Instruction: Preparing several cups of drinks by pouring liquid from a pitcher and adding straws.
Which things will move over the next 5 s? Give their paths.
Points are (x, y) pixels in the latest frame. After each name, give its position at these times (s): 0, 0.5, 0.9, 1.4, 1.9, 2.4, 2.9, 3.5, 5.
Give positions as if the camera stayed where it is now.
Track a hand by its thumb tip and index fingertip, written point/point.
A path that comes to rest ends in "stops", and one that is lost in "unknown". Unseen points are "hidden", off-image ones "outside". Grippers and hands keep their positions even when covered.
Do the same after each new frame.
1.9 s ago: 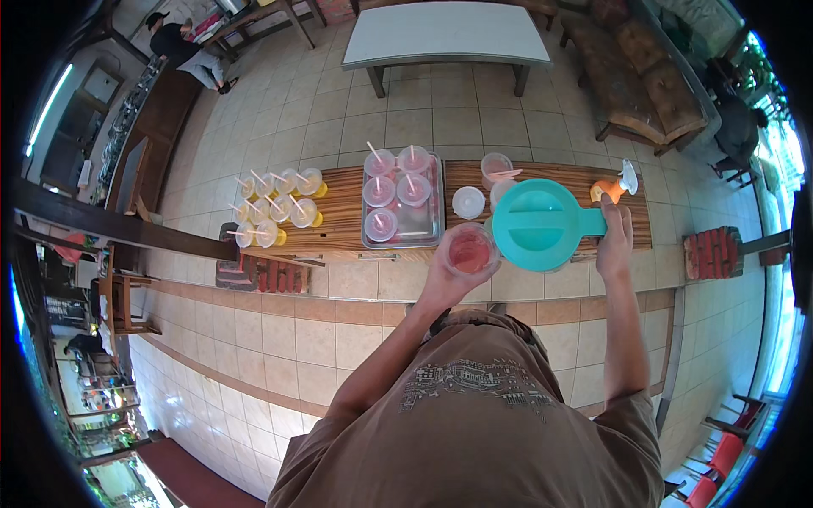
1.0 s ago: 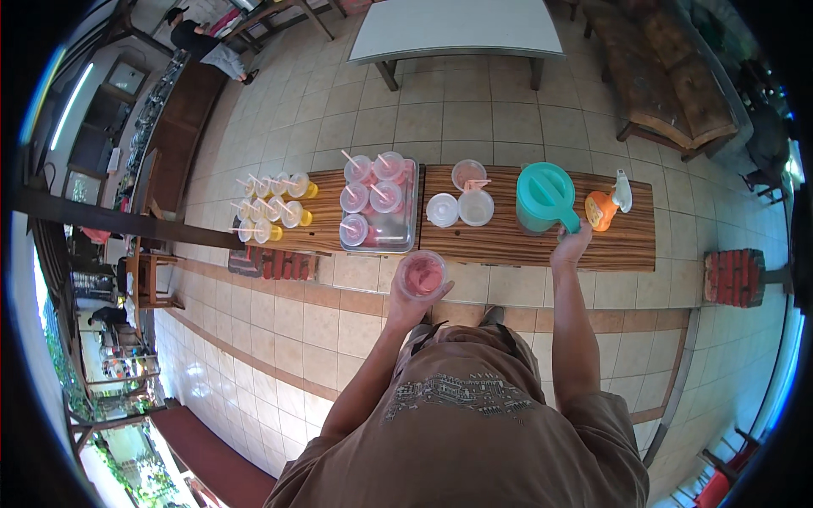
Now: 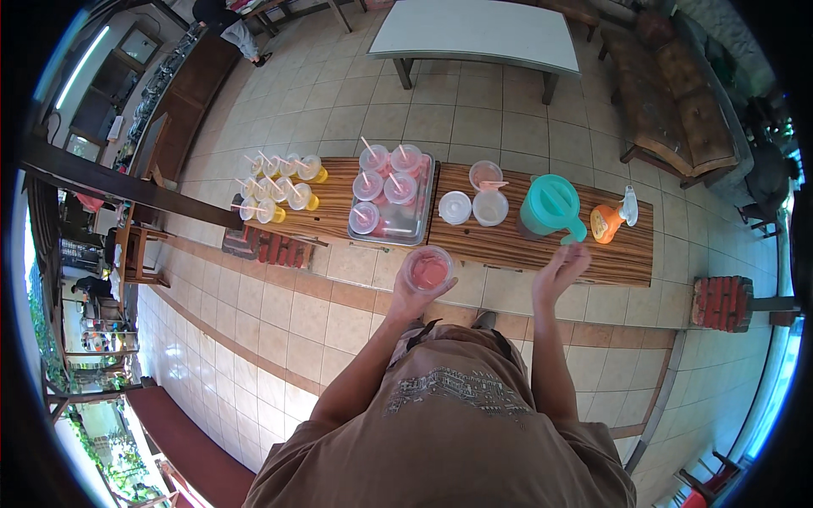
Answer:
clear plastic cup of pink drink: (428, 271) (388, 240) (396, 227) (400, 224) stops
clear plastic cup lid: (455, 207) (455, 207) (455, 207) (455, 207) (455, 207) (455, 207) (456, 207) (425, 247) (400, 232)
left hand: (454, 282)/(435, 252) (416, 255)/(399, 226) (418, 244)/(401, 219) (420, 242)/(403, 219) (420, 240)/(404, 223) (419, 249)/(404, 250) (454, 212)/(448, 201) (420, 240)/(425, 232) (393, 231)/(396, 234)
right hand: (563, 244)/(566, 240) (413, 240)/(415, 234) (422, 229)/(422, 225) (425, 223)/(425, 221) (426, 223)/(428, 220) (449, 232)/(454, 220) (454, 229)/(454, 222) (450, 249)/(450, 245) (424, 223)/(421, 234)

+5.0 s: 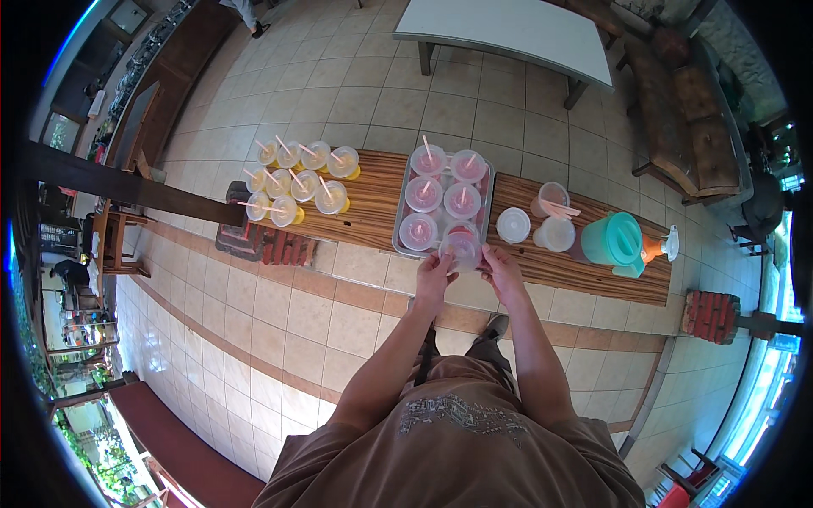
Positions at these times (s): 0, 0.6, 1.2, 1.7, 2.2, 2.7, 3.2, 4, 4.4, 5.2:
left hand: (452, 250)/(452, 252) (452, 252)/(452, 256) (453, 250)/(455, 251) (456, 254)/(438, 245) (457, 253)/(440, 240) (461, 259)/(444, 236) (464, 259)/(450, 227) (464, 257)/(446, 222) stops
right hand: (487, 243)/(481, 254) (489, 242)/(481, 256) (488, 243)/(480, 250) (482, 231)/(478, 234) (471, 232)/(474, 220) (471, 236)/(473, 221) (470, 238)/(474, 220) (474, 246)/(484, 228) (485, 242)/(491, 234) (569, 213)/(569, 209)

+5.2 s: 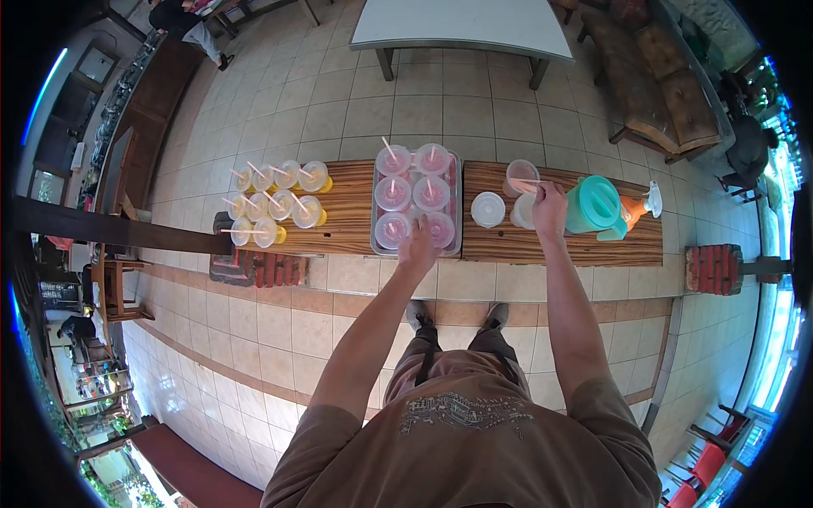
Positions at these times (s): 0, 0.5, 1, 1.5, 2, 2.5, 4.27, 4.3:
pink drinking straw: hidden (527, 180) (485, 220) (471, 251) (464, 234) (446, 224) (440, 227) (440, 227)
left hand: (443, 251)/(422, 214) (445, 251)/(424, 214) (456, 246)/(432, 214) (453, 276)/(457, 270) (439, 265)/(436, 257) (447, 264)/(427, 238) (442, 264)/(418, 235) (443, 264)/(420, 234)
right hand: (542, 187)/(542, 183) (547, 179)/(549, 174) (528, 209)/(528, 203) (493, 228)/(491, 222) (500, 211)/(499, 209) (455, 217)/(458, 209) (449, 245)/(457, 222) (453, 243)/(462, 220)

